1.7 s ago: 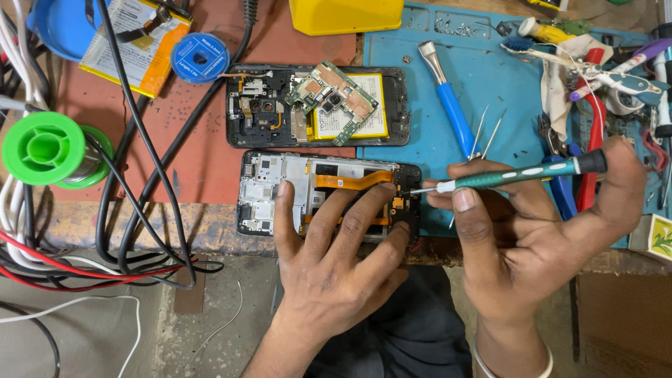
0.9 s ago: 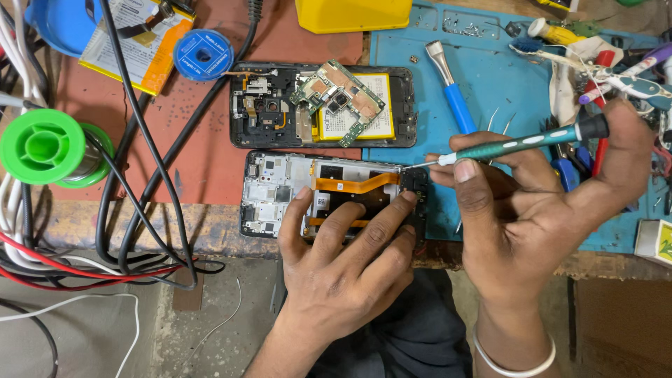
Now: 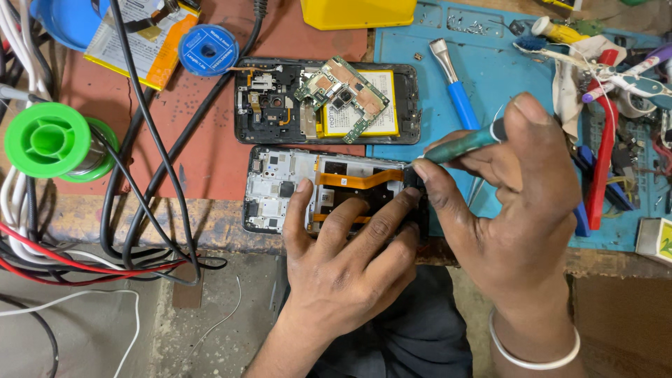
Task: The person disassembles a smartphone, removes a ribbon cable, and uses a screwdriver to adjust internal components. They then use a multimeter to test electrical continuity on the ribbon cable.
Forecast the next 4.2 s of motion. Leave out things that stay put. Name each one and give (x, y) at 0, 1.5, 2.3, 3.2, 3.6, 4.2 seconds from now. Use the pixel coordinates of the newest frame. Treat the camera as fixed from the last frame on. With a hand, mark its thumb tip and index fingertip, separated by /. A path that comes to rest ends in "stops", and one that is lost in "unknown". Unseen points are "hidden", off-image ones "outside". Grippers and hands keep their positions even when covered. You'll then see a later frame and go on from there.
green precision screwdriver: (464, 145) (506, 129) (459, 140) (454, 149) (476, 126) (485, 132)
left hand: (410, 246)/(406, 234) (407, 247)/(404, 235) (408, 250)/(404, 234) (408, 259)/(406, 236) (404, 261)/(406, 237) (408, 265)/(408, 240)
right hand: (434, 170)/(525, 107) (475, 155)/(584, 108) (440, 170)/(526, 96) (448, 163)/(519, 109) (445, 155)/(550, 82) (442, 158)/(564, 81)

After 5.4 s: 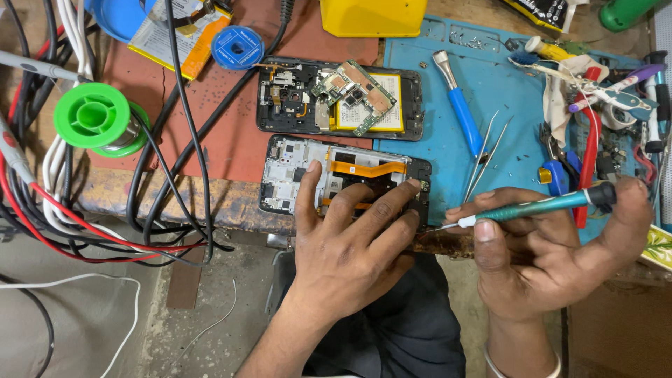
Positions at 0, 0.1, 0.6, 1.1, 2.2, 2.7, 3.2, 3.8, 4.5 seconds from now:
green precision screwdriver: (520, 211) (517, 209) (514, 212) (505, 224) (480, 229) (489, 218) (469, 220) (488, 212) (482, 229)
right hand: (484, 228)/(608, 207) (483, 228)/(601, 205) (479, 230)/(595, 208) (465, 227)/(586, 217) (453, 237)/(531, 188) (462, 222)/(501, 196) (446, 244)/(516, 179) (453, 237)/(537, 170) (443, 242)/(546, 187)

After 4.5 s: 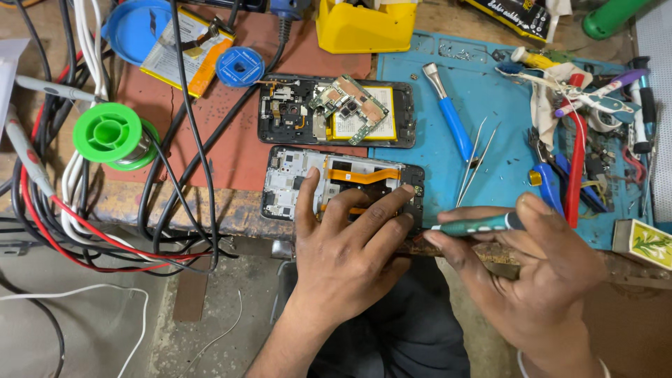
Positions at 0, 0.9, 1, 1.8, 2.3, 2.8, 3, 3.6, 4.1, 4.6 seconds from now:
green precision screwdriver: (471, 226) (604, 196) (644, 192) (578, 45) (569, 41) (573, 47) (576, 48) (557, 78) (489, 121) (482, 120)
left hand: (401, 260)/(401, 221) (409, 257)/(414, 208) stops
right hand: (437, 241)/(524, 183) (563, 204)/(669, 210) (595, 189)/(656, 188) (566, 76)/outside (560, 74)/(671, 32) (561, 78)/(659, 40) (565, 71)/outside (538, 93)/(632, 39) (465, 145)/(560, 90) (456, 145)/(544, 93)

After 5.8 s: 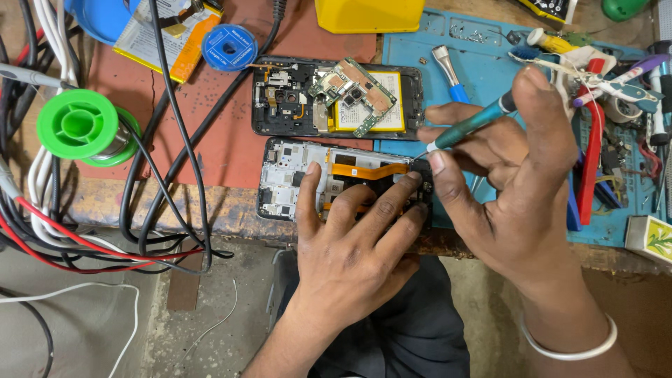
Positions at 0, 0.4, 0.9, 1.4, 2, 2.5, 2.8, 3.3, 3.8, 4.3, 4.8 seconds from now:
green precision screwdriver: (466, 127) (455, 129) (455, 130) (452, 126) (460, 130) (465, 120) (463, 130) (442, 179) (461, 177) (567, 144) (592, 158)
right hand: (437, 155)/(525, 77) (428, 149)/(507, 82) (438, 154)/(506, 84) (426, 154)/(497, 84) (438, 153)/(515, 91) (434, 146)/(526, 75) (448, 164)/(537, 103) (456, 192)/(499, 93) (463, 187)/(489, 105) (548, 168)/(546, 142) (554, 171)/(651, 158)

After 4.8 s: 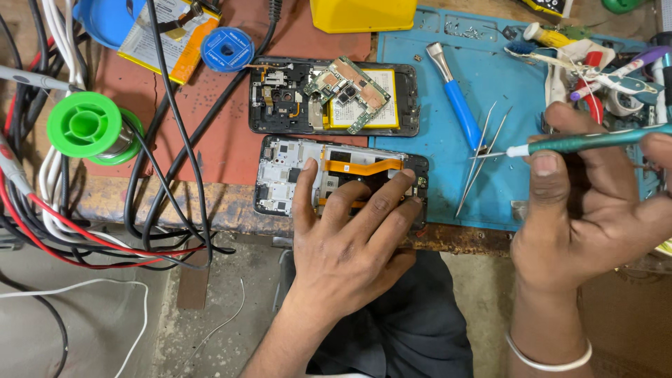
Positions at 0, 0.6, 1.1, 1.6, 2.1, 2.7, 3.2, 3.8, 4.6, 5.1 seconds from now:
green precision screwdriver: (580, 143) (476, 127) (467, 125) (457, 110) (453, 117) (466, 110) (466, 114) (460, 116) (544, 26) (559, 22)
right hand: (544, 158)/(636, 140) (449, 144)/(547, 103) (445, 147)/(537, 103) (435, 137)/(503, 82) (438, 144)/(505, 84) (443, 132)/(523, 76) (451, 139)/(530, 78) (437, 132)/(529, 77) (551, 34)/(570, 1) (559, 25)/outside

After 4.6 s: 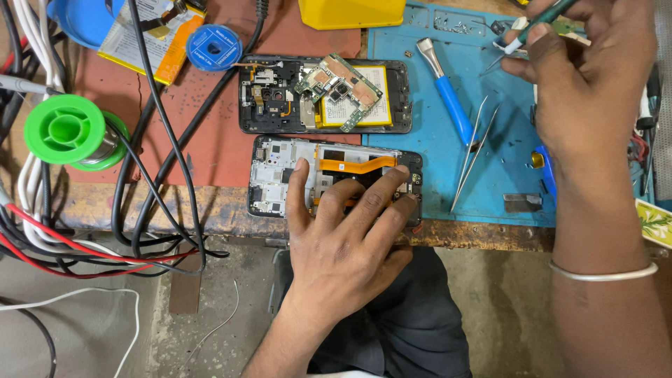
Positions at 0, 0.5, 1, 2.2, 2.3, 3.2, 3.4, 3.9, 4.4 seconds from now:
green precision screwdriver: (539, 23) (553, 19) (570, 25) (552, 67) (521, 90) (478, 100) (478, 100) (480, 99) (459, 124)
right hand: (547, 31)/outside (554, 23)/outside (591, 36)/(610, 5) (539, 96)/(651, 25) (496, 117)/(613, 41) (453, 106)/(535, 53) (452, 109)/(534, 54) (451, 109)/(547, 49) (433, 138)/(517, 81)

